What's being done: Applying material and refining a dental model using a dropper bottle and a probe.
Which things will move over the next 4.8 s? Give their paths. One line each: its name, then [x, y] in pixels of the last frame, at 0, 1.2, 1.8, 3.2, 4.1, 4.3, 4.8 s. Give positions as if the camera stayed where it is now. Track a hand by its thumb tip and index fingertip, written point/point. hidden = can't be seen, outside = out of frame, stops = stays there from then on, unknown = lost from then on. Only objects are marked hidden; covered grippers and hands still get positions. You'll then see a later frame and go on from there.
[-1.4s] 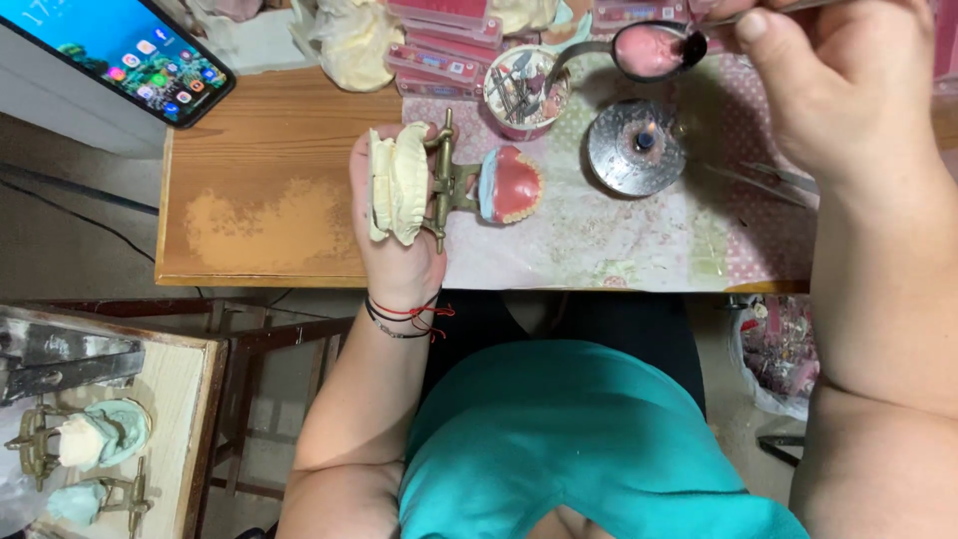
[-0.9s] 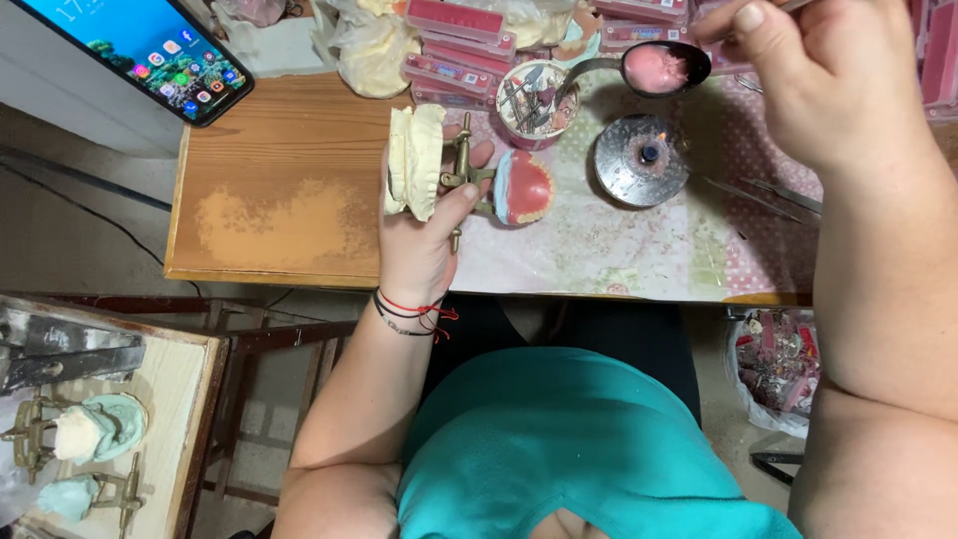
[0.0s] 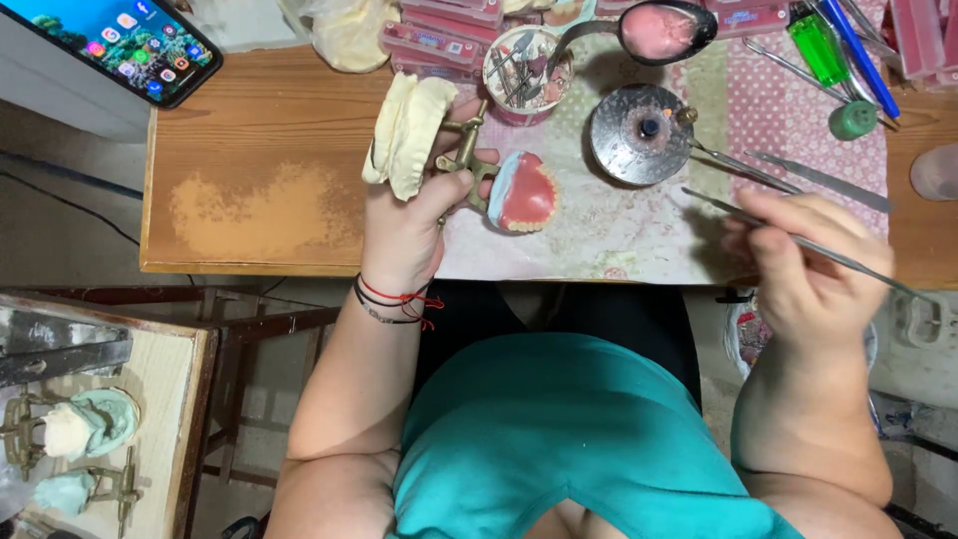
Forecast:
double-ended metal probe: [802, 243] [663, 231] [658, 238] [663, 237] [669, 235] stops
left hand: [470, 176]/[462, 106] [474, 184]/[465, 155] [477, 183]/[451, 114] [476, 184]/[464, 150] [476, 186]/[444, 111] stops
right hand: [761, 226]/[746, 197] [601, 217]/[622, 215] [588, 218]/[611, 217] [591, 219]/[615, 220] [596, 223]/[620, 222] [591, 223]/[616, 224] [598, 219]/[621, 218]

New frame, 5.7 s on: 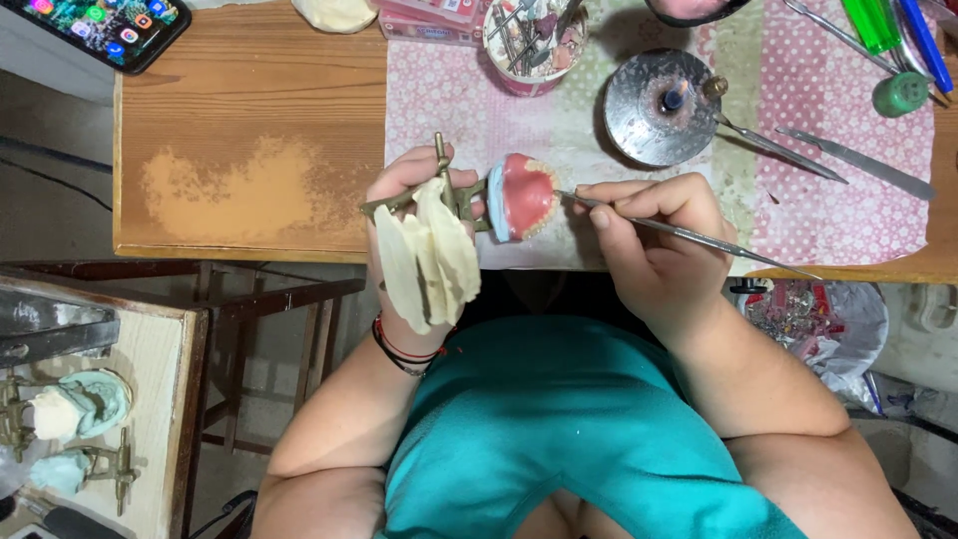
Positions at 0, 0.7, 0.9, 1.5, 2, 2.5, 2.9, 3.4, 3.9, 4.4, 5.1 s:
double-ended metal probe: [686, 234] [687, 226] [682, 225] [690, 222] [691, 220] [691, 222] [694, 219] [692, 215] [697, 208] [690, 218] [686, 228]
left hand: [447, 212]/[429, 168] [441, 212]/[432, 181] [442, 212]/[430, 183] [451, 219]/[432, 186] [456, 219]/[434, 190] stops

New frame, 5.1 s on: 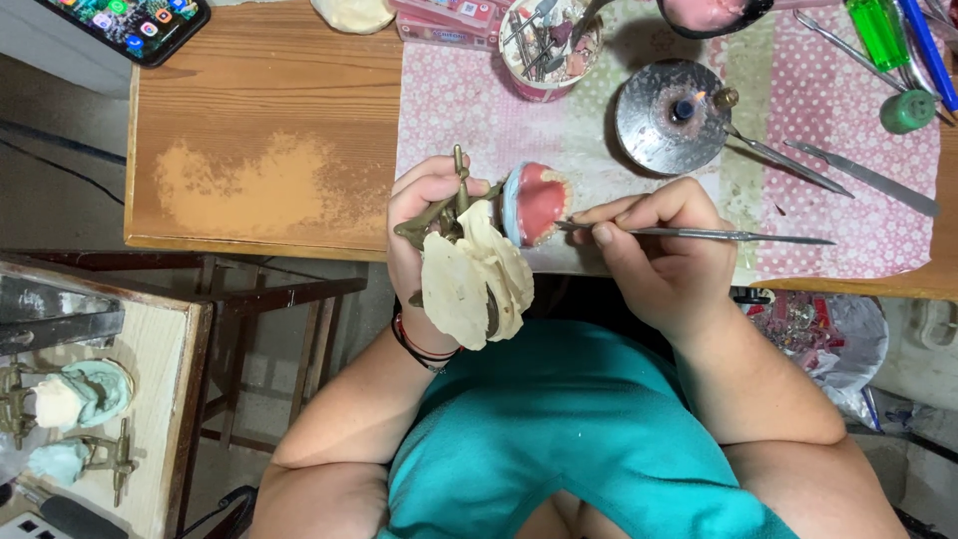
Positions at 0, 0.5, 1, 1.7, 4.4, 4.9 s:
brass articulator with dental casts and pink wax denture: [470, 225] [470, 224] [468, 223] [467, 222] [445, 149] [432, 161]
double-ended metal probe: [696, 234] [694, 235] [682, 253] [683, 251] [858, 107] [838, 122]
left hand: [473, 215]/[453, 189] [437, 213]/[450, 188] [434, 214]/[449, 188] [425, 215]/[449, 190] [468, 164]/[416, 82] [446, 179]/[426, 94]
right hand: [602, 226]/[632, 227] [582, 228]/[613, 229] [569, 242]/[600, 240] [569, 247]/[600, 245] [881, 125]/[880, 110] unknown

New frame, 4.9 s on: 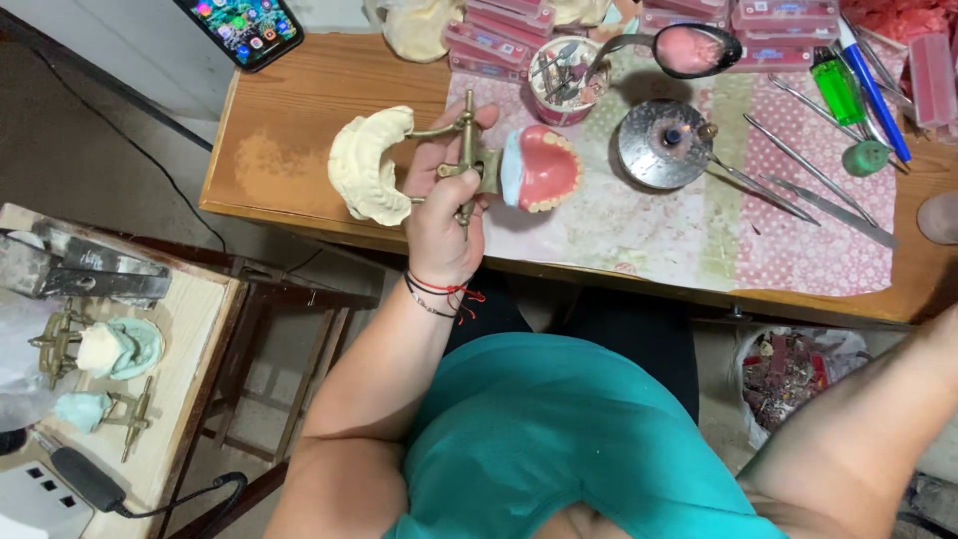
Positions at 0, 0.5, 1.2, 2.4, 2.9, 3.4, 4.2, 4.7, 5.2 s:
brass articulator with dental casts and pink wax denture: [465, 162] [485, 139] [431, 149] [420, 149] [416, 149] [416, 146] [394, 153] [390, 142] [389, 131]
translucent plastic bottle with nozzle: [940, 219] [917, 231] [532, 217] [494, 216] [488, 221] [535, 212] [552, 236] [545, 244] [527, 261]
left hand: [475, 176]/[467, 111] [493, 146]/[488, 82] [441, 160]/[416, 92] [429, 162]/[406, 94] [425, 156]/[406, 91] [425, 153]/[406, 88] [401, 168]/[386, 87] [389, 153]/[391, 71] [391, 147]/[399, 72]

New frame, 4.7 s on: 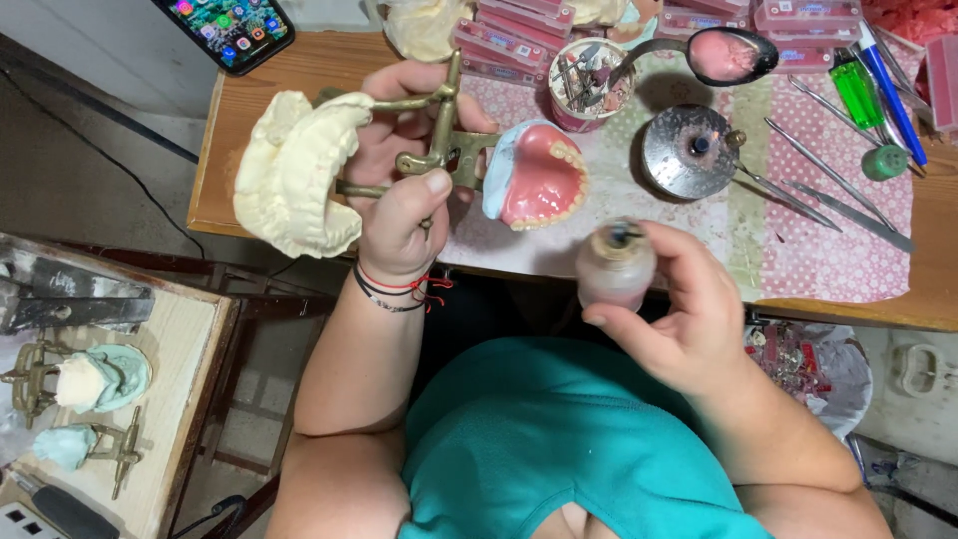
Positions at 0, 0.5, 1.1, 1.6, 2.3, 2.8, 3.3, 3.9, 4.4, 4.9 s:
brass articulator with dental casts and pink wax denture: [437, 159] [434, 146] [443, 133] [457, 132] [533, 142] [512, 146] [519, 158] [512, 162] stops
double-ended metal probe: [832, 174] [832, 174] [832, 174] [832, 174] [832, 174] [830, 157] [847, 214] [709, 235] stops
translucent plastic bottle with nozzle: [615, 269] [591, 289] [585, 292] [632, 279] outside outside stops
left hand: [439, 173]/[437, 77] [438, 164]/[444, 78] [435, 151]/[454, 67] [445, 145]/[474, 69] [511, 181]/[528, 117] [513, 190]/[517, 104] [521, 202]/[529, 142] [517, 208]/[521, 143] [516, 209]/[525, 145] [514, 211]/[522, 137]
right hand: [589, 316]/[635, 230] [571, 334]/[600, 247] [570, 335]/[598, 245] [613, 316]/[656, 234] outside [862, 182]/[864, 172] [868, 202]/[897, 173] [671, 226]/[658, 227] [672, 230]/[658, 234] [663, 234]/[649, 236]

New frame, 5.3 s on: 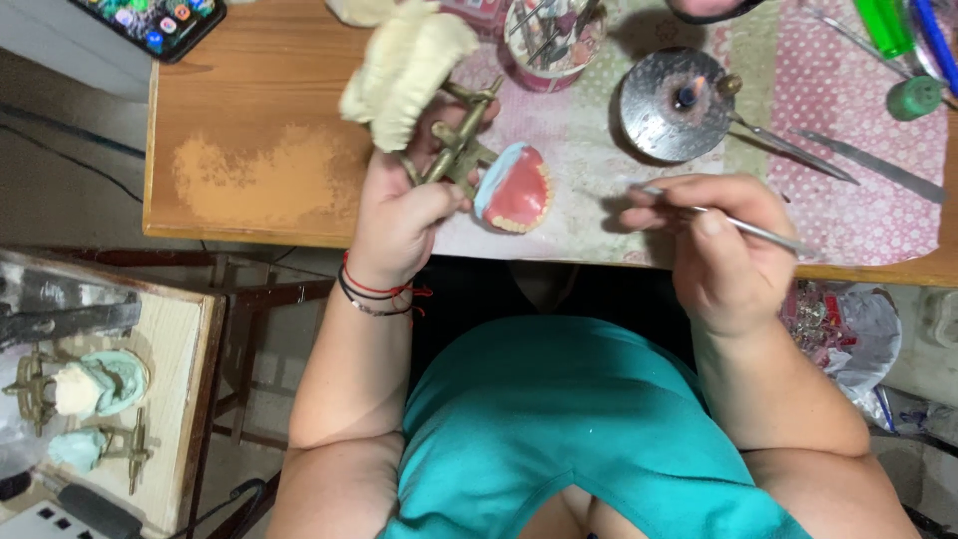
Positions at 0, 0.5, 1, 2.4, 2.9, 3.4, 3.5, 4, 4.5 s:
brass articulator with dental casts and pink wax denture: [457, 142] [407, 116] [404, 111] [435, 139] [490, 108] [492, 99] [491, 96] [480, 90] [468, 91]
double-ended metal probe: [721, 219] outside [851, 82] [852, 99] stops
translucent plastic bottle with nozzle: outside outside outside outside outside [918, 182] [895, 184] [559, 250] [564, 250]
left hand: [467, 200]/[470, 118] [383, 145]/[409, 72] [365, 128]/[393, 76] [437, 179]/[425, 94] [474, 133]/[483, 36] [474, 112]/[490, 38] [472, 109]/[472, 27] [461, 121]/[439, 21] [448, 111]/[443, 31]
right hand: [704, 219]/[680, 201] [854, 246]/outside [884, 98]/[851, 80] [829, 230]/[835, 230] unknown

